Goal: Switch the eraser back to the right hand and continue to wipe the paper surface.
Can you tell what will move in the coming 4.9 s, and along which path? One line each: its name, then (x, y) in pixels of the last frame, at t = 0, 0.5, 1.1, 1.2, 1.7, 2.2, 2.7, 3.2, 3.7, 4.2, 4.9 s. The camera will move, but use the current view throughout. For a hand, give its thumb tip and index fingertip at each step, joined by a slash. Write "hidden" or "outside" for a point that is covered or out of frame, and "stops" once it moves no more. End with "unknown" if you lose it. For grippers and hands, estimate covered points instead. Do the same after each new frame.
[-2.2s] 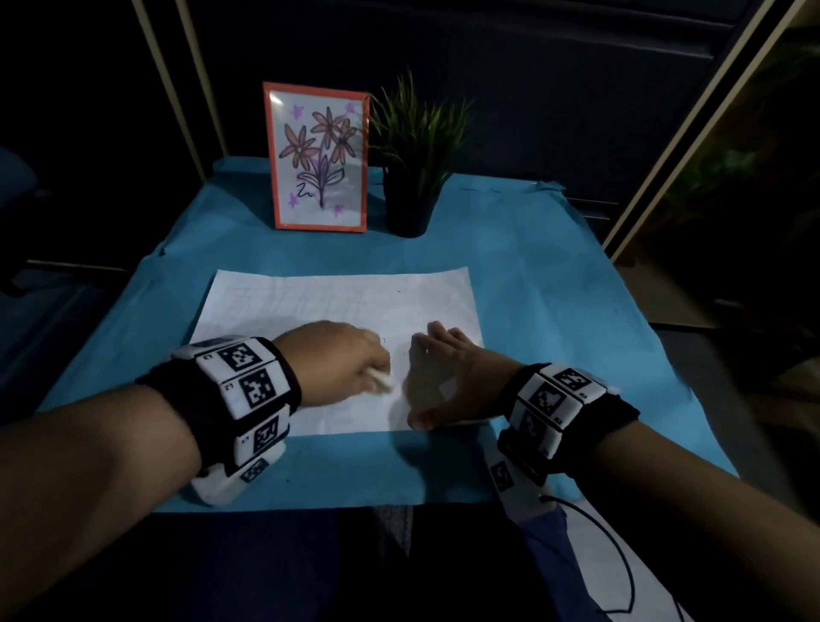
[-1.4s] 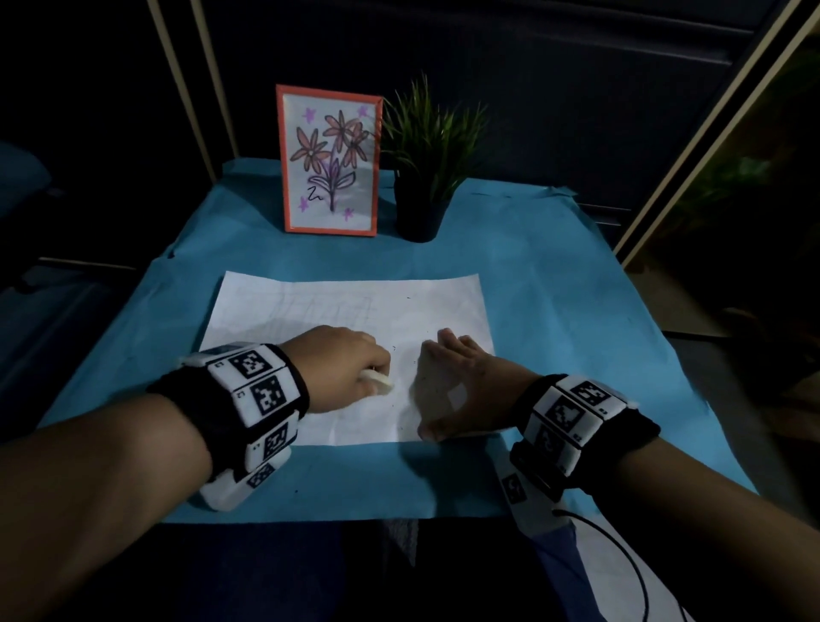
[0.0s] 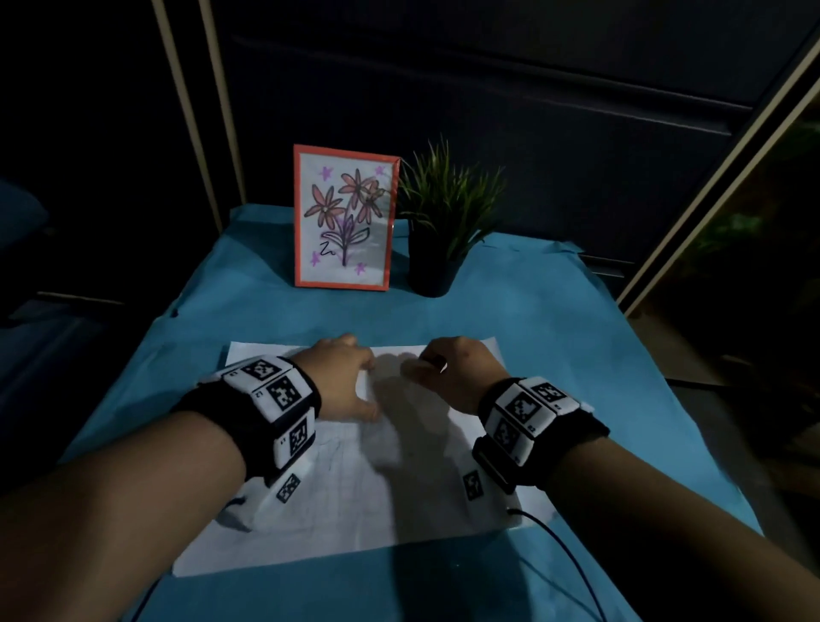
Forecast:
small white eraser: (413, 368) (397, 360) (393, 376) (390, 366) (396, 364) (397, 391) (393, 387) (394, 368) (393, 353) (393, 394) (388, 411)
left hand: (385, 415)/(377, 364) (385, 421)/(375, 356) (384, 439)/(376, 362) (384, 443)/(370, 370) (382, 443)/(356, 360) (366, 444)/(354, 353) (368, 441)/(353, 354) (369, 444)/(353, 357) (365, 443)/(353, 354) (368, 443)/(353, 353) (369, 450)/(352, 351)
right hand: (406, 364)/(422, 374) (393, 362)/(398, 356) (389, 376)/(386, 372) (389, 367)/(384, 361) (390, 366)/(394, 363) (389, 392)/(389, 379) (386, 387)/(388, 378) (394, 369)/(389, 359) (399, 351)/(399, 351) (387, 391)/(391, 390) (386, 412)/(380, 402)

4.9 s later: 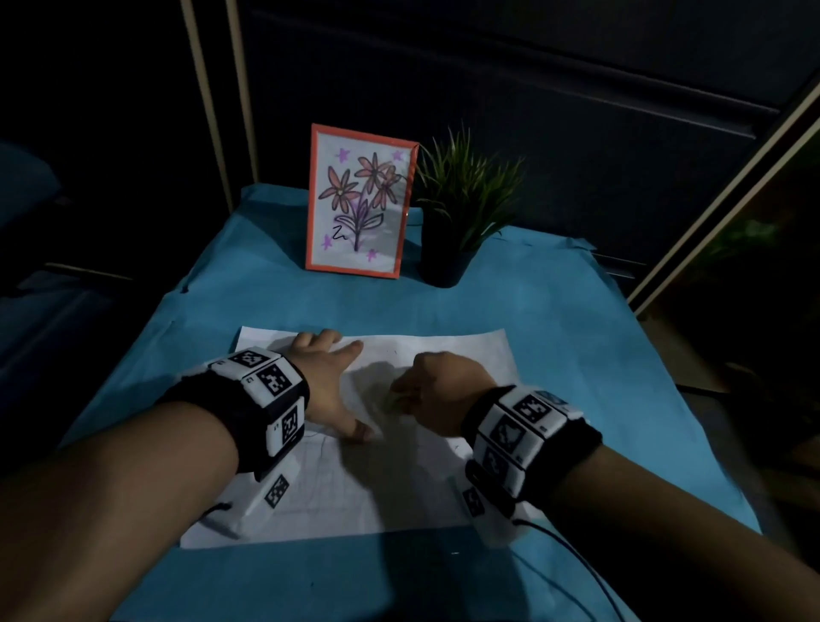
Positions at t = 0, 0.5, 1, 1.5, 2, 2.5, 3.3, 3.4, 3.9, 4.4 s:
small white eraser: (396, 398) (395, 404) (408, 385) (401, 407) (395, 429) (395, 423) (406, 420) (397, 413) (391, 419) (393, 449)
left hand: (375, 435)/(361, 336) (373, 444)/(362, 342) (372, 445)/(359, 344) (375, 447)/(359, 344) (372, 446)/(359, 345) (373, 458)/(357, 345) (375, 455)/(349, 349) (376, 457)/(356, 360) (370, 478)/(364, 369) (366, 481)/(362, 370)
right hand: (395, 398)/(388, 388) (393, 400)/(386, 391) (403, 387)/(398, 378) (399, 411)/(395, 402) (394, 429)/(386, 418) (392, 420)/(387, 419) (394, 426)/(394, 420) (391, 417)/(396, 411) (389, 417)/(386, 417) (391, 444)/(381, 437)

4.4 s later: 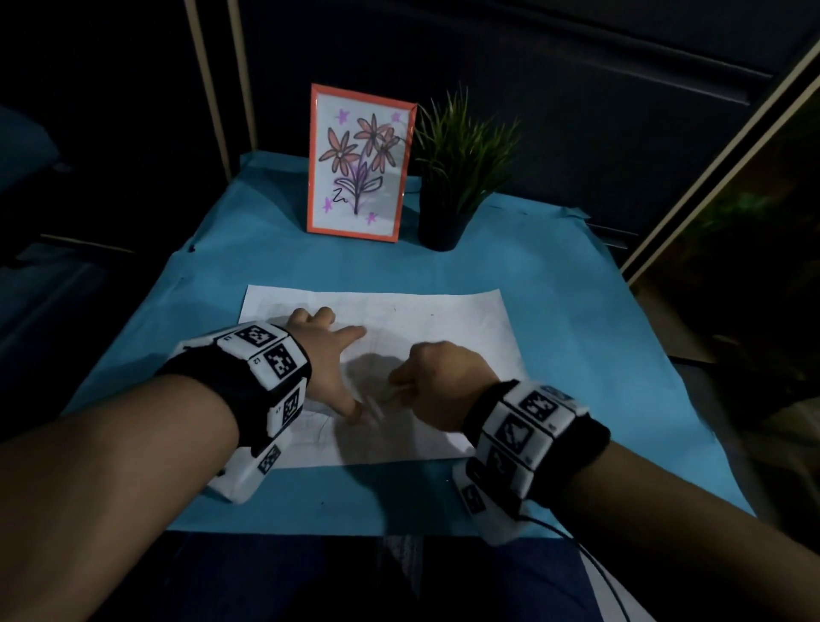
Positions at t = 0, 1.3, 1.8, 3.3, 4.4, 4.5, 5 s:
small white eraser: (393, 392) (405, 406) (388, 392) (391, 411) (411, 314) (403, 320) (408, 304)
left hand: (369, 419)/(364, 325) (369, 426)/(362, 322) (364, 433)/(362, 330) (363, 435)/(362, 331) (367, 397)/(366, 311) (368, 398)/(372, 308) (371, 391)/(372, 308)
right hand: (392, 387)/(383, 383) (401, 405)/(398, 404) (385, 389)/(381, 391) (385, 408)/(370, 403) (400, 317)/(414, 319) (399, 316)/(411, 320) (400, 303)/(420, 310)

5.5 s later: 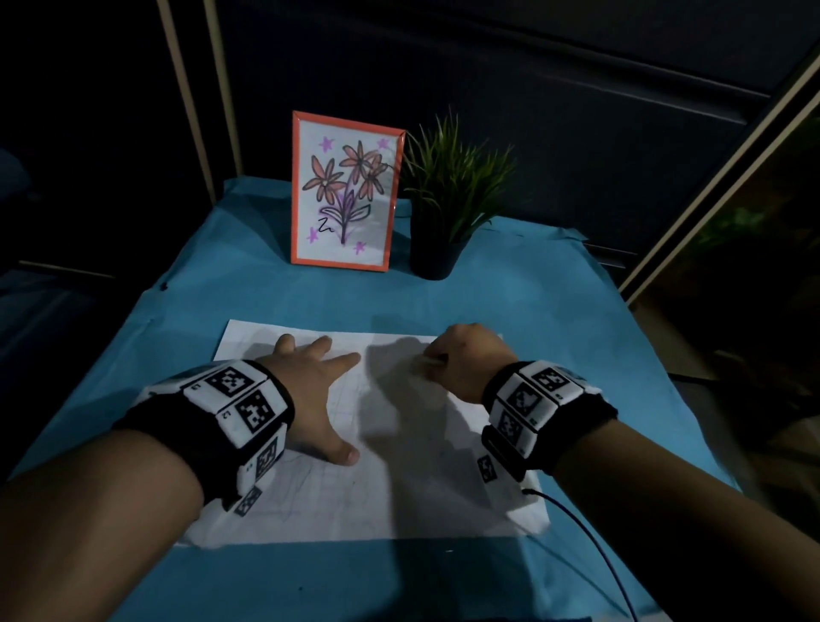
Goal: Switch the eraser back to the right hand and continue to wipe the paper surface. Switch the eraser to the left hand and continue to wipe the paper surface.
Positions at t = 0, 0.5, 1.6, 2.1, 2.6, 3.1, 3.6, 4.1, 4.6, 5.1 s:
small white eraser: (428, 363) (415, 401) (408, 466) (468, 440) (484, 439) (379, 351) (369, 327) (369, 348) (373, 338) (367, 369)
left hand: (356, 459)/(357, 353) (356, 459)/(356, 351) (363, 500)/(365, 372) (364, 501)/(365, 373) (364, 498)/(365, 373) (383, 376)/(386, 363) (369, 329)/(368, 320) (378, 349)/(375, 345) (383, 341)/(377, 340) (370, 368)/(376, 366)
right hand: (417, 363)/(423, 360) (409, 400)/(417, 402) (406, 464)/(409, 460) (462, 440)/(472, 445) (474, 440)/(500, 451) (384, 362)/(390, 342) (390, 407)/(401, 340) stops

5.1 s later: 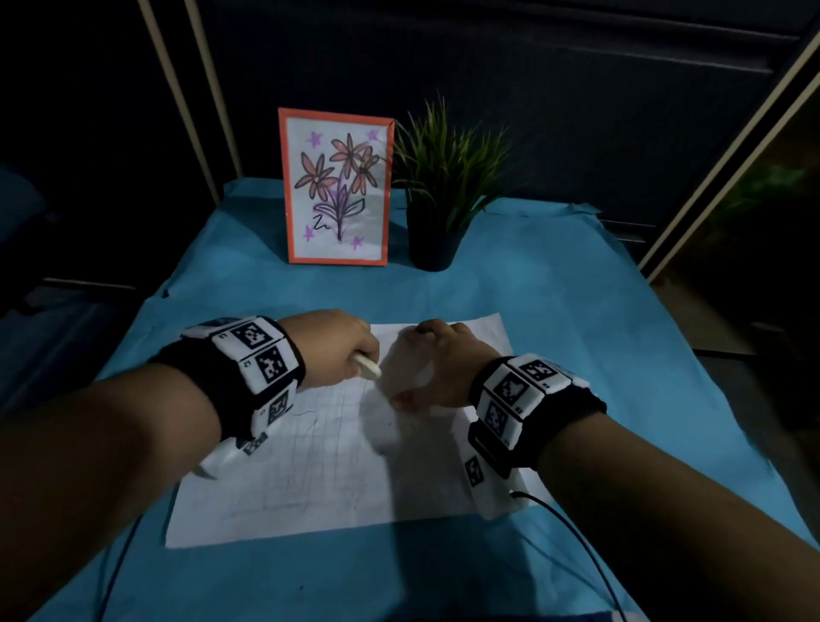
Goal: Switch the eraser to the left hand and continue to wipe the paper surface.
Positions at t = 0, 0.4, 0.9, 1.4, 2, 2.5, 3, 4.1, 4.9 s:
small white eraser: (366, 365) (366, 366) (368, 353) (366, 346) (365, 353) (371, 336) (365, 348) (382, 327) (369, 362)
left hand: (369, 365)/(376, 362) (372, 366)/(370, 369) (375, 359)/(371, 359) (379, 344)/(372, 346) (364, 354)/(369, 354) (374, 338)/(371, 338) (366, 346)/(368, 347) (382, 327)/(375, 323) (376, 365)/(374, 362)
right hand: (393, 405)/(405, 333) (398, 403)/(409, 341) (395, 398)/(402, 339) (392, 408)/(407, 337) (391, 410)/(408, 332) (393, 409)/(408, 336) (394, 410)/(406, 337) (392, 413)/(407, 337) (394, 415)/(405, 364)

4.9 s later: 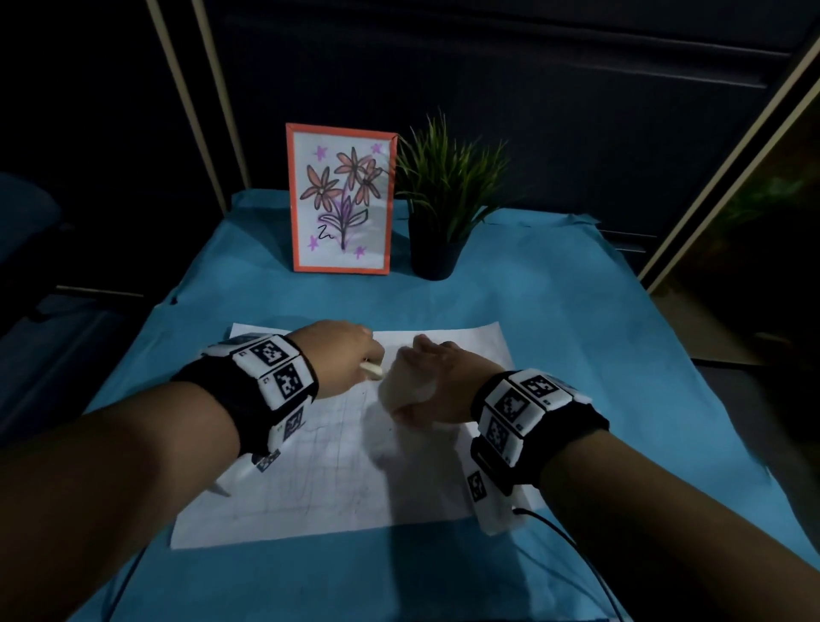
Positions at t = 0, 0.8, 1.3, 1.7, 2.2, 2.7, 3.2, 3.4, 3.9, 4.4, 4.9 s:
small white eraser: (370, 368) (361, 398) (361, 385) (362, 392) (356, 419) (362, 406) (362, 407) (355, 430) (360, 412) (365, 448) (364, 432)
left hand: (378, 370)/(375, 368) (369, 394)/(366, 395) (371, 382)/(368, 381) (371, 388)/(364, 390) (362, 417)/(361, 420) (372, 407)/(370, 405) (369, 409)/(361, 407) (363, 430)/(361, 428) (369, 412)/(363, 411) (372, 449)/(371, 449) (375, 436)/(368, 437)
right hand: (395, 421)/(406, 370) (394, 419)/(403, 357) (396, 415)/(403, 349) (405, 413)/(408, 364) (399, 435)/(397, 361) stops

